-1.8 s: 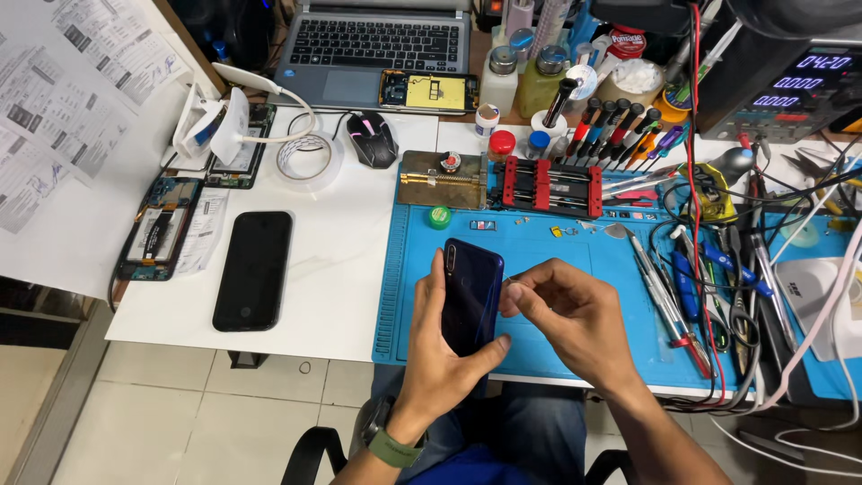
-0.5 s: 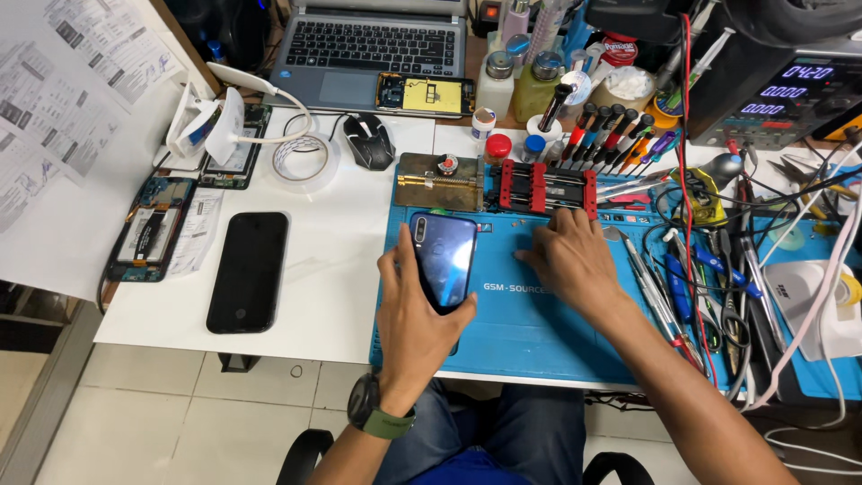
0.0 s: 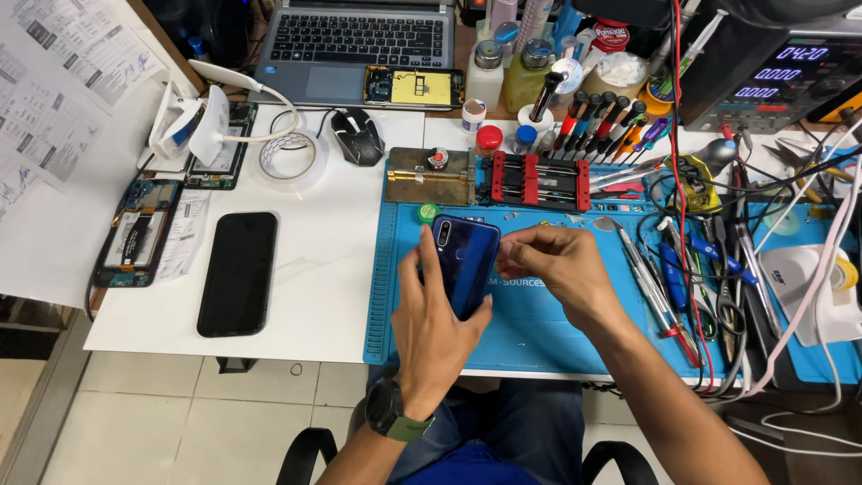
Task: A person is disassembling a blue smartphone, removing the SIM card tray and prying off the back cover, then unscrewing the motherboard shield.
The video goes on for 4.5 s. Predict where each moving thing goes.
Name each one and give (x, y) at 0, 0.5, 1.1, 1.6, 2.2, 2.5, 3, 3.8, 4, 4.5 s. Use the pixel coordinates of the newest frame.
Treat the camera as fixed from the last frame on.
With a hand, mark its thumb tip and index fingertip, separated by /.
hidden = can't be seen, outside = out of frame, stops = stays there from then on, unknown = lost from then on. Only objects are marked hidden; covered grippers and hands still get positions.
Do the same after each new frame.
blue smartphone: (465, 267) (475, 262) (487, 261) (491, 256) (469, 267) (472, 265) (500, 269) (467, 257) (423, 266) (431, 268)
SIM card tray: hidden (513, 246) (523, 250) (536, 245) (570, 244) (573, 250) (576, 250) (560, 255) hidden hidden
left hand: (486, 309)/(423, 232) (498, 305)/(434, 228) (503, 307)/(451, 226) (506, 303)/(451, 219) (504, 291)/(443, 206) (430, 278)/(512, 216) (492, 270)/(485, 218) (449, 249)/(457, 220) (386, 234)/(452, 218) (387, 240)/(454, 230)
right hand: (503, 257)/(498, 253) (514, 259)/(512, 253) (529, 256)/(531, 256) (550, 253)/(554, 255) (587, 257)/(594, 257) (587, 265)/(594, 265) (593, 267)/(596, 267) (569, 261)/(575, 262) (489, 267)/(490, 272) (484, 275)/(474, 271)

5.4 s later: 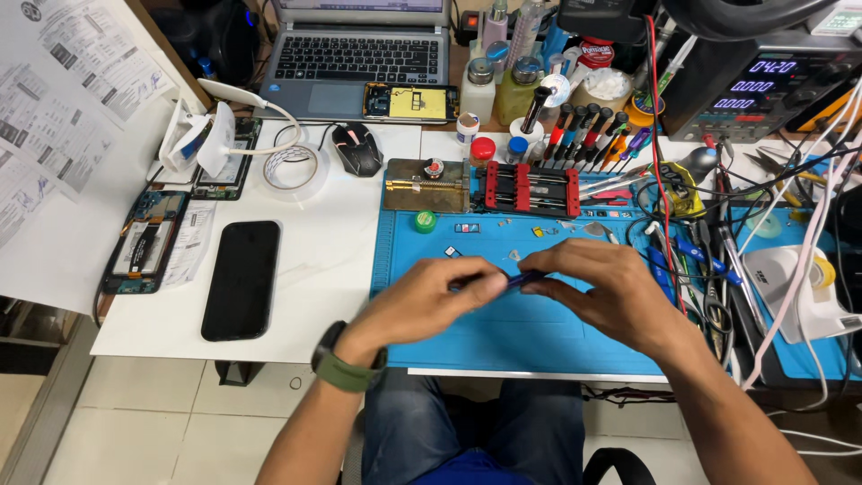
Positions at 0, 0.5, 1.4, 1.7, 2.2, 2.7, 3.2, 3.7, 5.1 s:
blue smartphone: (501, 282) (466, 228) (499, 236) (504, 240) (507, 268) (502, 274) (502, 285) (505, 304) (484, 282)
black smartphone: (241, 280) (241, 280) (241, 280) (241, 280) (241, 280) (241, 280) (241, 280) (241, 280) (288, 314)
left hand: (502, 287)/(509, 297) (511, 236)/(469, 192) (536, 262)/(462, 177) (542, 267)/(466, 175) (542, 288)/(487, 215) (529, 311)/(496, 223) (514, 333)/(514, 236) (510, 353)/(524, 261) (322, 305)/(261, 295)
right hand: (532, 294)/(514, 272) (495, 307)/(479, 275) (517, 316)/(495, 293) (520, 315)/(501, 300) (561, 279)/(545, 254) (554, 294)/(536, 258) (554, 319)/(534, 287) (547, 340)/(526, 313) (549, 304)/(544, 280)

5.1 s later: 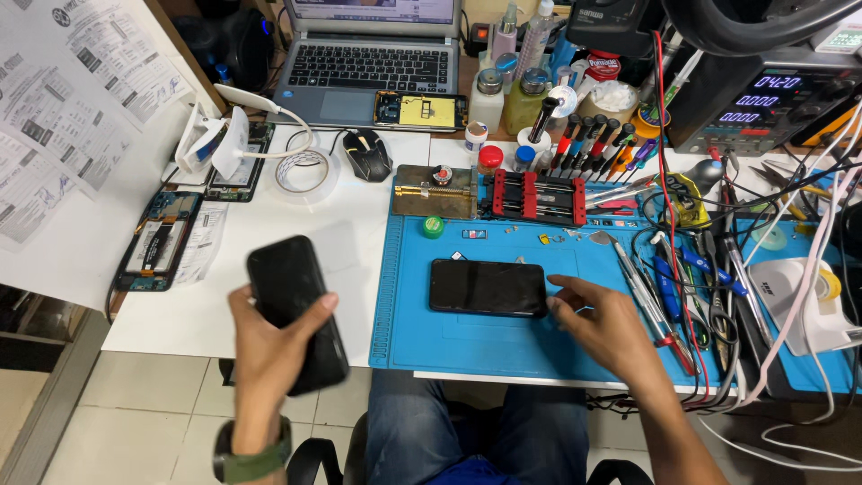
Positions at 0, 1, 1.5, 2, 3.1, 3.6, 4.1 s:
blue smartphone: (488, 288) (488, 288) (488, 288) (494, 286) (491, 244) (501, 270) (484, 286)
left hand: (331, 306)/(271, 295) (467, 319)/(437, 263) (463, 320)/(442, 264) (482, 328)/(491, 266) (530, 276)/(474, 214) (517, 296)/(483, 231) (503, 305)/(490, 245)

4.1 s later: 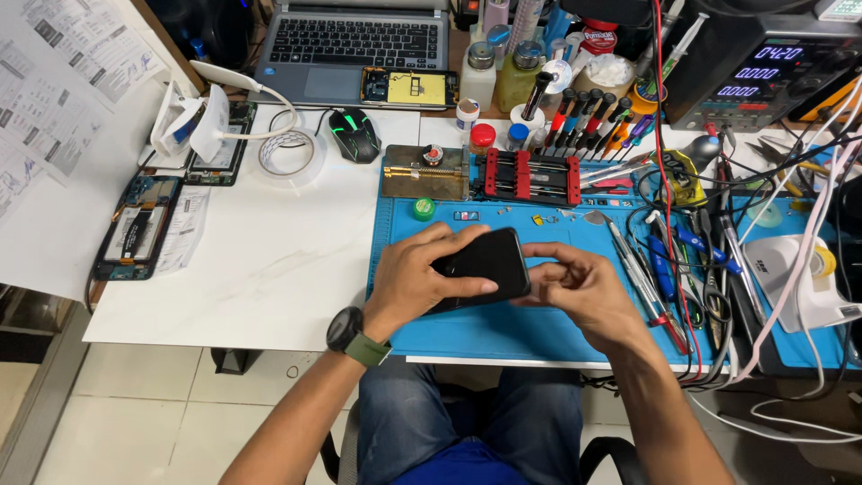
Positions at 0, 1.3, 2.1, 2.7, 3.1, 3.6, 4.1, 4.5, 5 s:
blue smartphone: (477, 271) (457, 217) (491, 234) (486, 257) (462, 245) (468, 247) (477, 246) (485, 235) (484, 238)
left hand: (496, 290)/(482, 228) (501, 234)/(417, 162) (520, 262)/(466, 180) (522, 275)/(463, 201) (502, 215)/(439, 204) (516, 222)/(445, 202) (511, 286)/(445, 214) (515, 267)/(492, 219) (510, 272)/(491, 221)
right hand: (541, 300)/(521, 258) (481, 303)/(477, 281) (497, 304)/(485, 280) (532, 256)/(522, 228) (501, 318)/(488, 263) (502, 330)/(492, 274) (514, 325)/(508, 274) (507, 319)/(504, 268) (500, 321)/(503, 270)

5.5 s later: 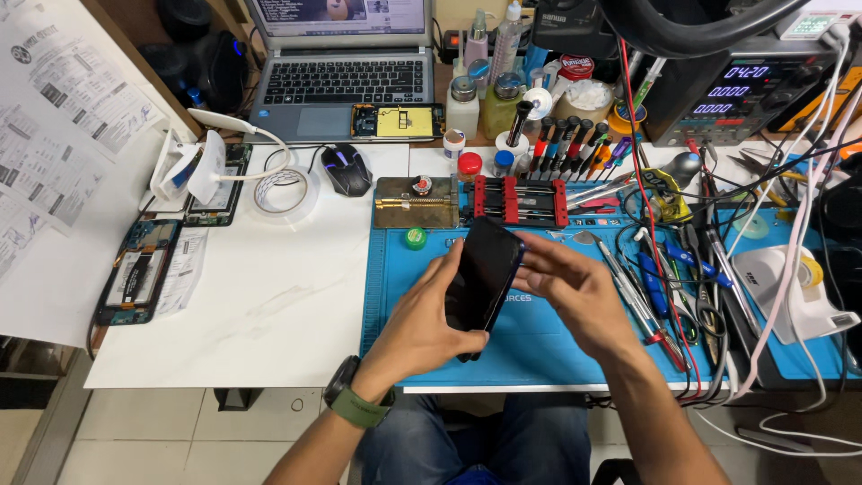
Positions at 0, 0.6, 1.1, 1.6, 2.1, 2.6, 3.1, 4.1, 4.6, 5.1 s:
blue smartphone: (483, 283) (477, 274) (477, 277) (487, 282) (490, 280) (483, 271) (475, 264) (453, 278) (475, 296) (484, 306)
blue phone back cover: hidden hidden hidden hidden hidden hidden (496, 263) (480, 268) (478, 292) (487, 304)
left hand: (485, 345)/(458, 245) (446, 338)/(463, 234) (434, 329)/(479, 243) (443, 330)/(496, 250) (453, 323)/(495, 245) (486, 327)/(480, 230) (489, 305)/(473, 235) (443, 275)/(451, 256) (455, 323)/(461, 306) (430, 343)/(436, 332)
right hand: (530, 291)/(519, 241) (526, 294)/(506, 245) (532, 311)/(509, 273) (546, 306)/(518, 250) (540, 275)/(515, 249) (495, 336)/(485, 279) (499, 330)/(499, 272) (489, 328)/(492, 269) (515, 349)/(488, 287) (531, 347)/(495, 302)

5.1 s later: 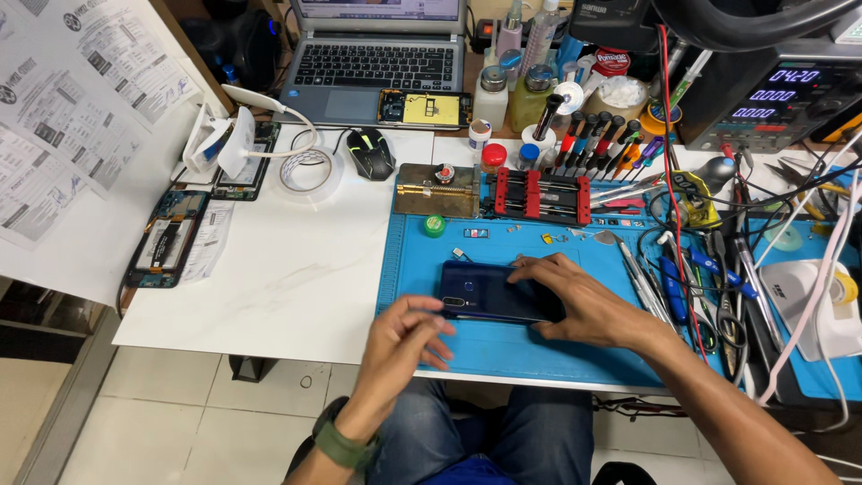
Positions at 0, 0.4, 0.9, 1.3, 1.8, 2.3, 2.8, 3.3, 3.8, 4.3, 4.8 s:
blue phone back cover: (501, 292) (507, 302) (513, 324) (518, 324) (518, 319) (520, 318) (522, 326) stops
thin metal pry tool: hidden hidden hidden hidden hidden hidden hidden (494, 276) (490, 276) (470, 280) (480, 274)
left hand: (442, 326)/(449, 316) (472, 354)/(446, 253) (454, 342)/(449, 258) (450, 343)/(454, 268) (468, 266)/(467, 267) (460, 270)/(470, 261) (478, 365)/(473, 293) (471, 326)/(472, 285) (471, 323)/(474, 295) (463, 318)/(468, 291) (449, 295)/(457, 282)
right hand: (542, 339)/(510, 292) (551, 351)/(522, 308) (551, 368)/(522, 330) (534, 367)/(521, 302) (533, 363)/(525, 299) (545, 356)/(538, 291) (662, 335)/(673, 329) (521, 270)/(521, 269) (513, 266)/(514, 265) (467, 267)/(467, 254) (481, 265)/(481, 256)

